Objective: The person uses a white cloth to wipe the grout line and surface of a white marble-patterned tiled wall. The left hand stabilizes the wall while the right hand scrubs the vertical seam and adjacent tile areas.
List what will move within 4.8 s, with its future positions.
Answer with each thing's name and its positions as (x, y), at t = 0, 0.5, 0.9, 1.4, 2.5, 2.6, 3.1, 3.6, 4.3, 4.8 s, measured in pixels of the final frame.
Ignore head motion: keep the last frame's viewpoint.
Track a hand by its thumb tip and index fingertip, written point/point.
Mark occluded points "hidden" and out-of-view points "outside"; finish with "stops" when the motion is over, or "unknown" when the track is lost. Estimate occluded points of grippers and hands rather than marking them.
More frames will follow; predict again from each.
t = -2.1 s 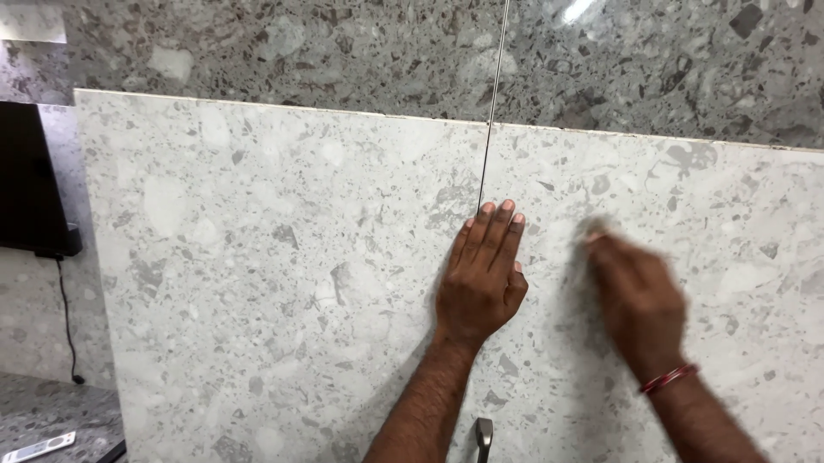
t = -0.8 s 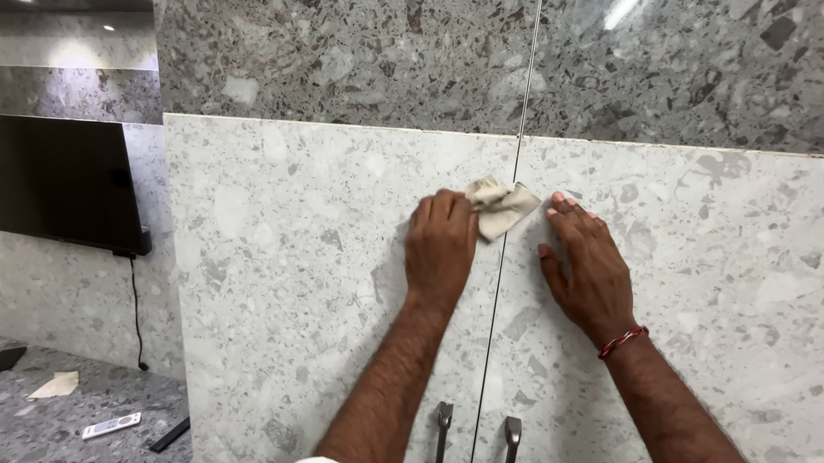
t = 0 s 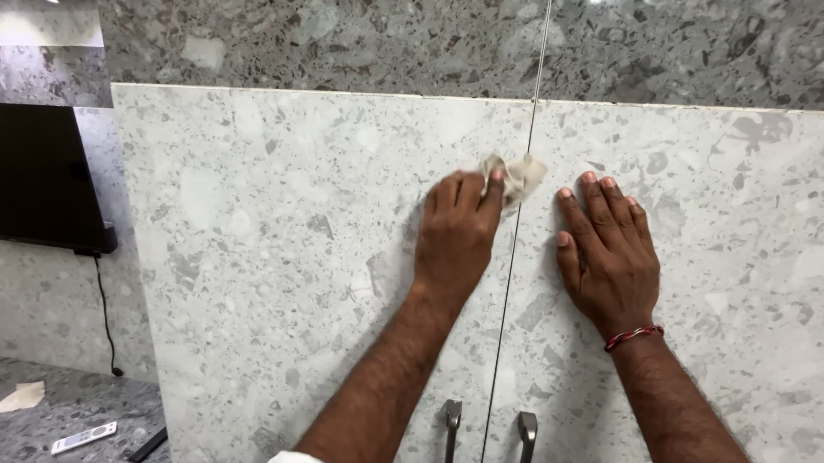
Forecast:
small crumpled off-white cloth: (516, 177) (513, 197) (519, 246) (523, 161) (522, 222) (519, 266) (521, 176) (507, 285) (520, 212) (514, 233)
left hand: (481, 207)/(495, 173) (478, 225)/(492, 194) (487, 268)/(498, 239) (492, 187)/(501, 156) (490, 243)/(499, 216) (491, 283)/(495, 258) (489, 201)/(496, 170) (476, 302)/(488, 276) (484, 238)/(498, 207) (480, 255)/(489, 228)

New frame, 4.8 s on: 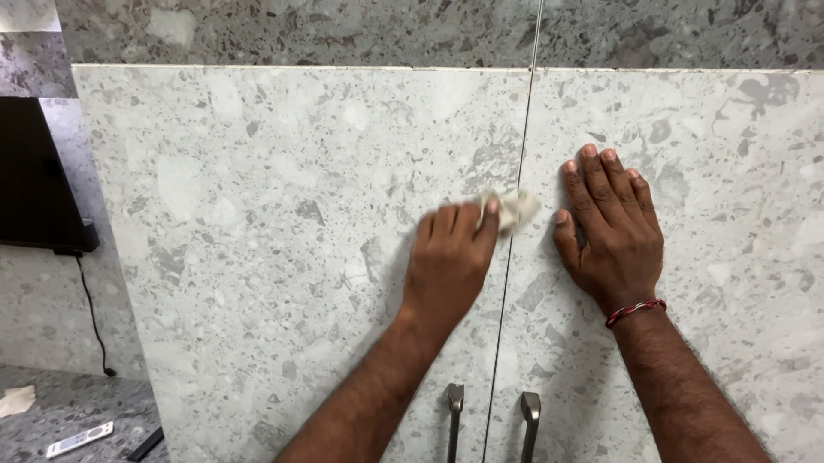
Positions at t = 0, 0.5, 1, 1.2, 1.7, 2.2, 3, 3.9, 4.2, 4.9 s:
small crumpled off-white cloth: (512, 210) (518, 222) (517, 155) (515, 158) (516, 241) (515, 160) (523, 143) (518, 149) (518, 243) (518, 133)
left hand: (478, 234)/(486, 205) (489, 243)/(496, 218) (491, 177)/(493, 161) (483, 180)/(490, 162) (491, 258)/(495, 242) (485, 182)/(489, 164) (489, 172)/(493, 155) (486, 175)/(491, 163) (489, 263)/(488, 252) (486, 162)/(490, 146)

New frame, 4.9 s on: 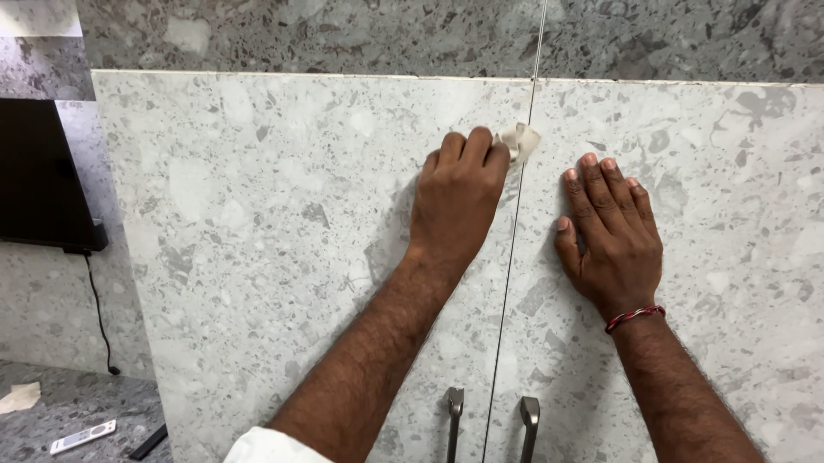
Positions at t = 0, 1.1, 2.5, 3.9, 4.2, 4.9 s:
small crumpled off-white cloth: (519, 141) (527, 208) (517, 211) (517, 230) (516, 254) (525, 290)
left hand: (487, 169)/(491, 153) (490, 229)/(499, 212) (479, 236)/(492, 216) (476, 250)/(489, 229) (479, 268)/(489, 253) (495, 305)/(502, 291)

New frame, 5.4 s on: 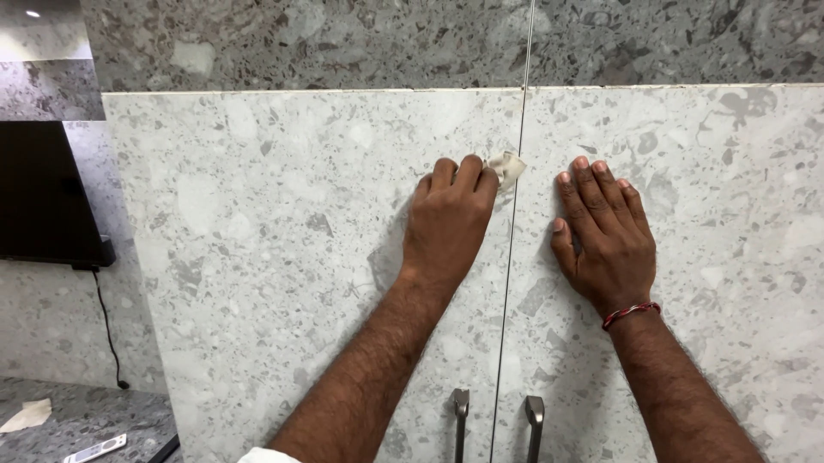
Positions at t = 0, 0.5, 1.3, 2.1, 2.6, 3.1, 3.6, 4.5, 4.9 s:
small crumpled off-white cloth: (507, 168) (518, 243) (513, 276) (522, 277) (502, 172) (512, 244) (509, 212) (514, 247) (496, 185)
left hand: (474, 193)/(479, 181) (487, 261)/(499, 247) (483, 291)/(489, 278) (488, 284)/(501, 270) (470, 194)/(477, 178) (475, 258)/(486, 245) (472, 229)/(481, 211) (473, 263)/(484, 247) (461, 214)/(470, 197)

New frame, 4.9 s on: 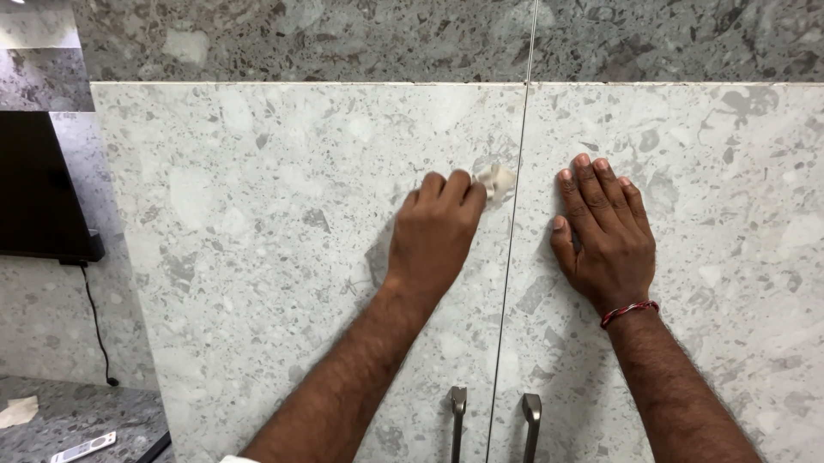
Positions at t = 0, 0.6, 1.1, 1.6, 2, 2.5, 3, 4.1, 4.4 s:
small crumpled off-white cloth: (497, 181) (506, 264) (507, 203) (508, 204) (511, 223) (502, 179) (525, 276) (511, 174) (518, 223)
left hand: (462, 210)/(471, 193) (472, 275)/(481, 263) (470, 225)/(479, 208) (472, 222)/(481, 208) (474, 233)/(482, 220) (466, 202)/(475, 185) (493, 288)/(510, 270) (479, 204)/(493, 178) (477, 246)/(496, 220)

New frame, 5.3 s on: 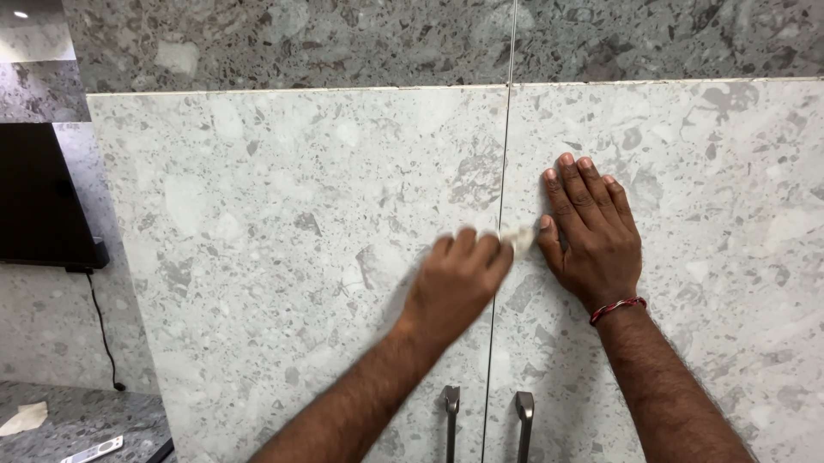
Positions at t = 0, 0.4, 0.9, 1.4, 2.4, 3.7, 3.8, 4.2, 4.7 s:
small crumpled off-white cloth: (518, 238) (490, 179) (496, 263) (496, 264) (501, 234) (507, 275) (507, 272) (494, 183) (496, 226)
left hand: (484, 257)/(494, 240) (458, 208)/(472, 185) (465, 277)/(473, 264) (458, 279)/(469, 264) (469, 243)/(480, 227) (479, 285)/(480, 275) (476, 279)/(481, 270) (462, 208)/(470, 190) (462, 236)/(474, 220)

